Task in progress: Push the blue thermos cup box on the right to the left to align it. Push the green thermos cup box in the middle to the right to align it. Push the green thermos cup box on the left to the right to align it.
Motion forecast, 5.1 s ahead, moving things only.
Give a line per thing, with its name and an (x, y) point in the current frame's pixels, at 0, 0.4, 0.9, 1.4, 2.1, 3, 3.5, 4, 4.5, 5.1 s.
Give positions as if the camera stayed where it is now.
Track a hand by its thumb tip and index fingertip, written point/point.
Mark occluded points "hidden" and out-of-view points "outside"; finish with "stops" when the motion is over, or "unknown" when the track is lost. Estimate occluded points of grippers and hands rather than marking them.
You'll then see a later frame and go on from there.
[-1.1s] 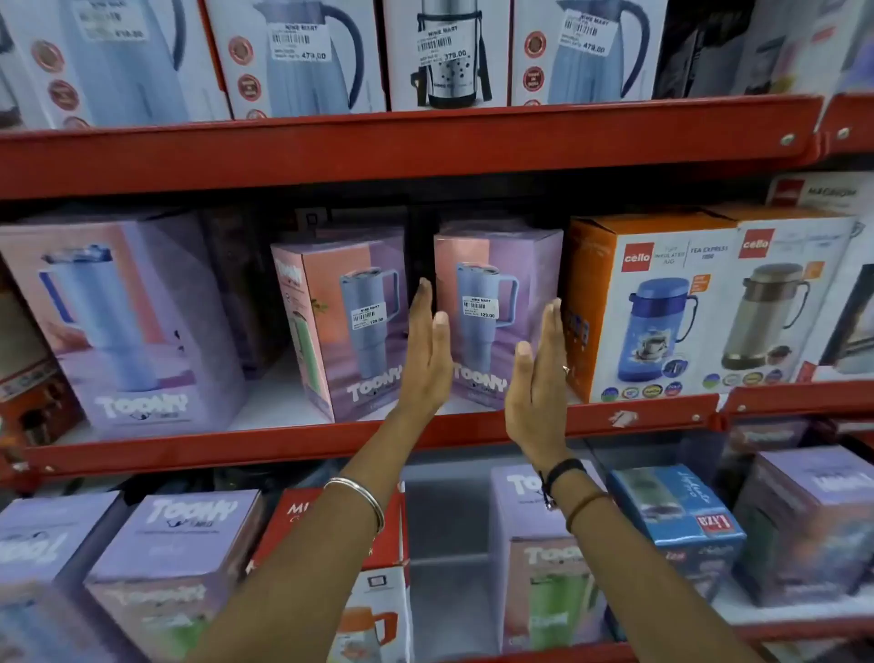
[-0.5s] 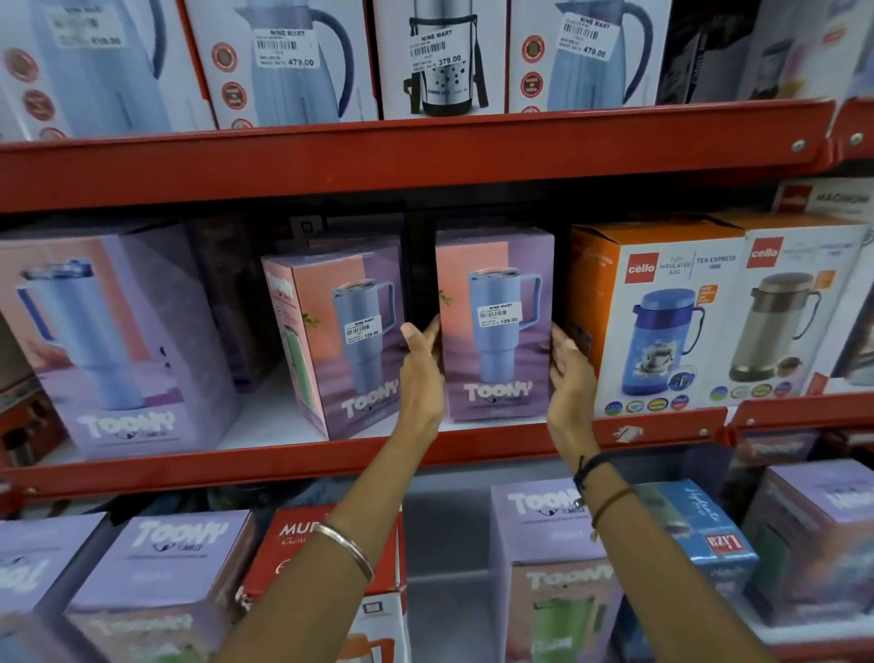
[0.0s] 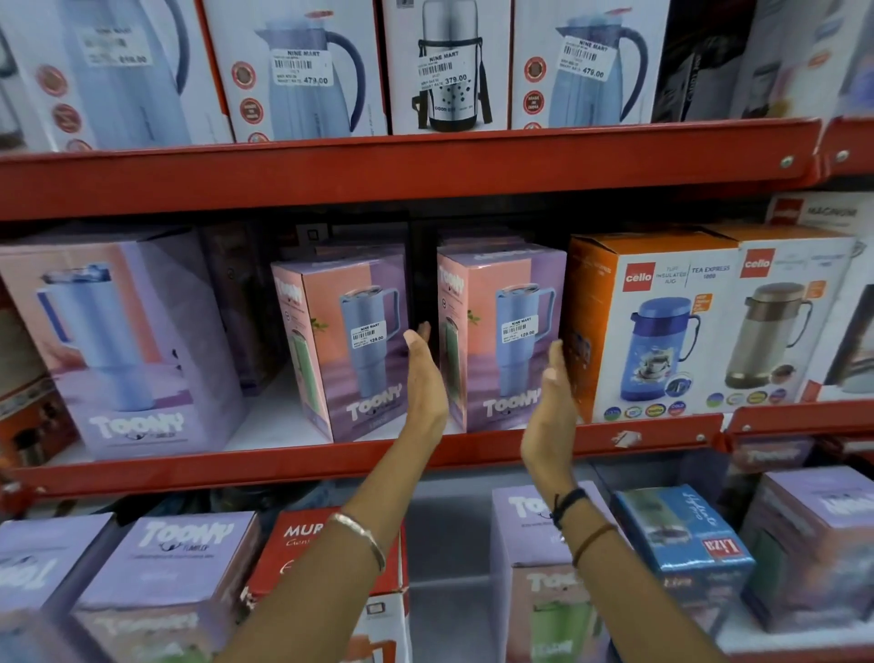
pink and purple Toony tumbler box: (500, 336) (502, 331) (497, 332) (494, 335) (486, 325) (495, 333) stops
left hand: (408, 336)/(427, 319) (398, 308)/(451, 311) (417, 342)/(466, 331) (408, 307)/(423, 309) (402, 329)/(436, 322) (245, 350)/(253, 314) (215, 329)/(292, 329) (238, 353)/(307, 340) (241, 322)/(282, 313) (222, 331)/(291, 323)
right hand: (550, 369)/(557, 342) (516, 364)/(520, 338) (547, 334)/(532, 338) (524, 389)/(540, 356) (561, 350)/(538, 331) (399, 390)/(401, 350) (327, 387)/(350, 345) (399, 348)/(382, 328) (360, 385)/(383, 347) (396, 368)/(397, 340)

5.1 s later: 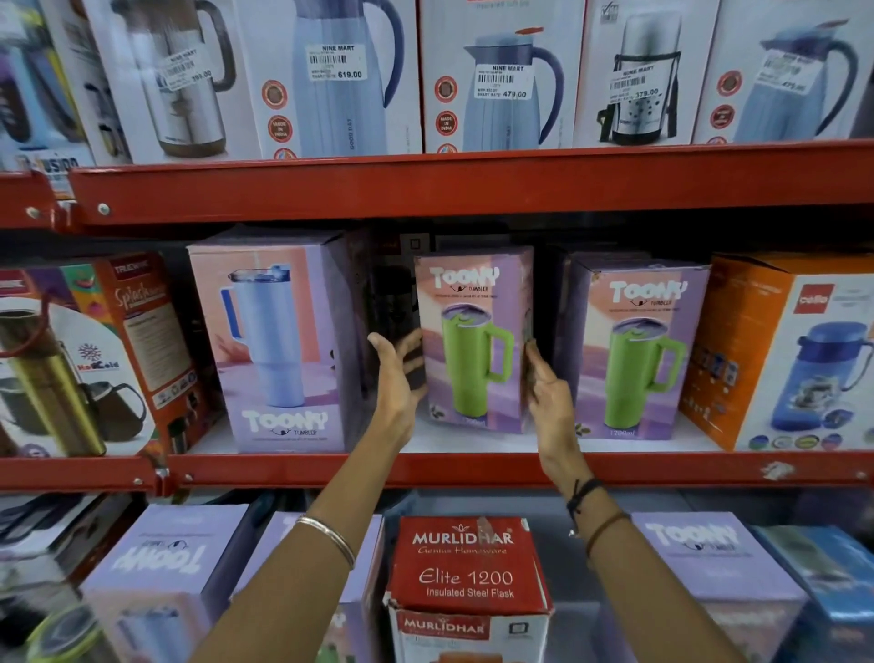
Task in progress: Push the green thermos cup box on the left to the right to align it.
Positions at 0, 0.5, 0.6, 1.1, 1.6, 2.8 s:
pink and purple Toony tumbler box: (475, 340) (490, 351) (491, 353) (492, 361) stops
left hand: (370, 334)/(423, 329) (398, 351)/(439, 344) (406, 350)/(439, 345) (418, 373)/(435, 352) (414, 397)/(437, 366) (594, 365)/(589, 347)
right hand: (534, 381)/(528, 352) (553, 374)/(538, 355) (561, 376)/(540, 359) (574, 390)/(550, 377) (574, 402)/(549, 390) (734, 375)/(696, 362)

